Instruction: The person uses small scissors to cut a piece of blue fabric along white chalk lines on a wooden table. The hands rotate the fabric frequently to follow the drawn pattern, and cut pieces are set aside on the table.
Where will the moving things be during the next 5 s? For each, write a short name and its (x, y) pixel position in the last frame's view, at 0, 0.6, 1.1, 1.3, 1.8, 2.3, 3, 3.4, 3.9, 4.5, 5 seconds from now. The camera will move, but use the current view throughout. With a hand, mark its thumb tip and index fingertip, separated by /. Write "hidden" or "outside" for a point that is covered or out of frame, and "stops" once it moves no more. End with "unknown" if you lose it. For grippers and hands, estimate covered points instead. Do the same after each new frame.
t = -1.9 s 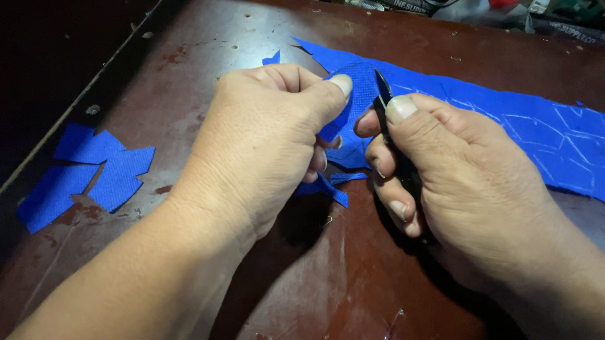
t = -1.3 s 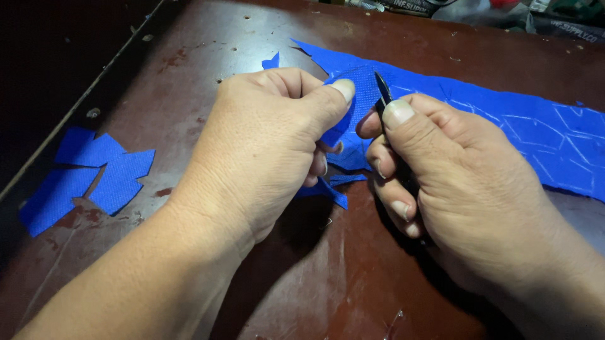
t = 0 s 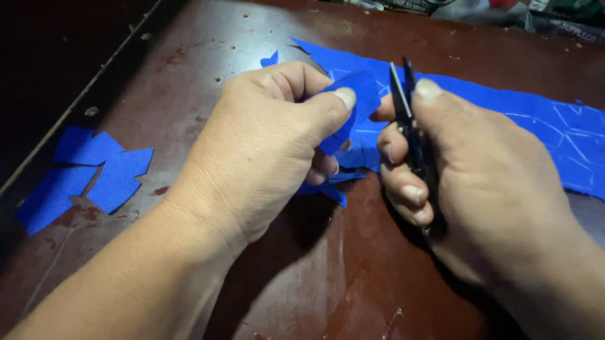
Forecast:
small black scissors: (414, 142) (428, 137) (424, 139) (435, 135) (413, 141) (389, 157) (385, 157) (383, 157) (386, 158) stops
small blue fabric piece: (352, 106) (367, 149) (361, 139) (376, 127) (322, 61) (316, 60) (322, 68) (324, 68) (326, 68) (328, 70) (329, 74)
left hand: (346, 97)/(335, 118) (341, 141)/(371, 130) (349, 114)/(346, 72) (369, 104)/(345, 76) (330, 75)/(299, 100) (322, 69)/(302, 99) (336, 81)/(320, 92) (338, 81)/(325, 93) (338, 82)/(325, 95) (341, 89)/(323, 104) (342, 79)/(329, 101)
right hand: (422, 82)/(377, 107) (389, 110)/(399, 115) (376, 131)/(383, 113) (390, 114)/(400, 106) (427, 82)/(368, 94) (384, 96)/(343, 132) (375, 103)/(347, 131) (373, 103)/(348, 133) (375, 104)/(350, 132) (375, 104)/(351, 134) (374, 103)/(370, 156)

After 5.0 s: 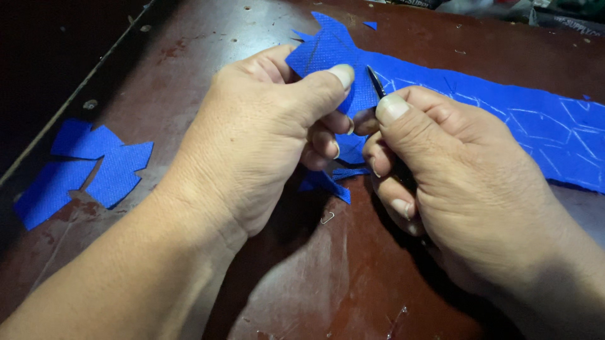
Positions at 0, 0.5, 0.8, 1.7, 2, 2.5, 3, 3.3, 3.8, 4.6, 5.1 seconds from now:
small black scissors: (395, 153) (403, 148) (405, 149) (398, 153) (396, 158) (394, 160) (394, 161) (394, 162) (415, 150) (394, 163) (387, 167)
small blue fabric piece: (336, 64) (331, 63) (336, 54) (345, 73) (351, 74) (352, 72) (351, 72) (350, 71) (351, 71) (339, 84) (347, 95)
left hand: (349, 70)/(335, 92) (336, 79)/(338, 84) (339, 86)/(320, 91) (328, 64)/(320, 89) (331, 65)/(326, 94) (331, 63)/(328, 94) (332, 64)/(324, 98) (333, 62)/(324, 96) (336, 93)/(319, 84) (319, 64)/(329, 67) (328, 67)/(332, 82)
right hand: (382, 95)/(376, 150) (398, 93)/(365, 115) (402, 90)/(357, 109) (383, 109)/(359, 141) (378, 113)/(354, 146) (376, 117)/(354, 151) (373, 115)/(356, 149) (368, 121)/(360, 152) (412, 81)/(370, 119) (373, 120)/(340, 156) (363, 129)/(340, 170)

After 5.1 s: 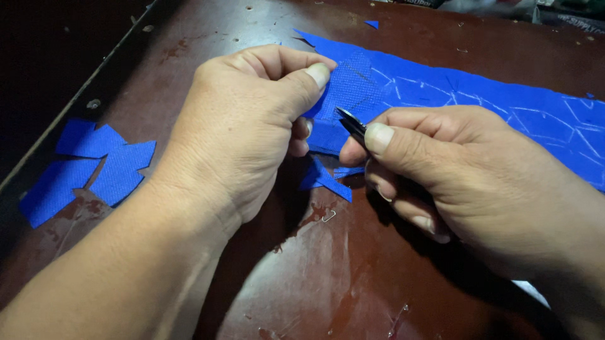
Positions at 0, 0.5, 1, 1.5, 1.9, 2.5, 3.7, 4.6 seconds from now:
small black scissors: (388, 165) (387, 163) (387, 164) (380, 169) (401, 158) (413, 147) (422, 143) (407, 149)
small blue fabric piece: (348, 93) (349, 93) (350, 95) (344, 92) (326, 72) (334, 62) (340, 72) (365, 101)
left hand: (329, 65)/(333, 80) (329, 69)/(333, 83) (332, 73)/(334, 85) (326, 70)/(330, 80) (311, 70)/(311, 51) (339, 79)/(328, 75) (341, 82)/(336, 87) (356, 74)/(338, 105)
right hand: (364, 127)/(341, 168) (362, 127)/(342, 165) (362, 126)/(342, 166) (355, 140)/(344, 181) (387, 105)/(351, 141) (413, 85)/(362, 105) (421, 90)/(368, 99) (393, 91)/(382, 162)

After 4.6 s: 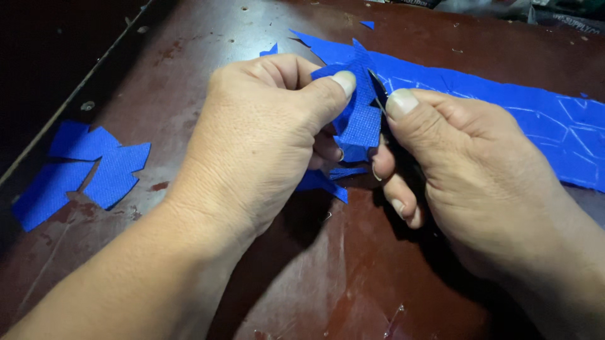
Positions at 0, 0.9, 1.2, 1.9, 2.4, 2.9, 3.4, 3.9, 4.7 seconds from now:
small black scissors: (402, 149) (397, 150) (398, 149) (400, 149) (407, 145) (436, 125) (452, 121) (439, 122) (403, 149)
small blue fabric piece: (359, 102) (361, 107) (361, 108) (366, 115) (361, 119) (358, 123) (383, 111) (356, 88) (336, 74)
left hand: (351, 75)/(332, 106) (352, 75)/(331, 108) (352, 71)/(332, 109) (361, 81)/(332, 125) (357, 86)/(341, 113) (337, 138)/(350, 75) (367, 118)/(354, 119) (346, 85)/(336, 99) (325, 73)/(316, 81)
right hand: (387, 92)/(377, 163) (385, 92)/(384, 156) (384, 94)/(384, 152) (385, 92)/(382, 154) (395, 90)/(376, 126) (380, 115)/(384, 98) (395, 111)/(417, 100) (383, 107)/(395, 107) (398, 91)/(359, 106)

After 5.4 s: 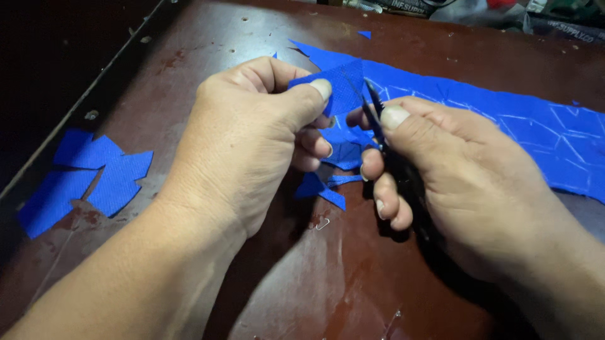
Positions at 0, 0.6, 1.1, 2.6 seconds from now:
small blue fabric piece: (337, 87) (337, 86) (341, 92) (352, 103)
left hand: (324, 85)/(318, 97) (326, 83)/(320, 92) (328, 88)/(322, 95) (344, 92)/(333, 105)
right hand: (384, 111)/(355, 130) (383, 108)/(368, 162) (376, 106)/(371, 168) (376, 108)/(374, 160)

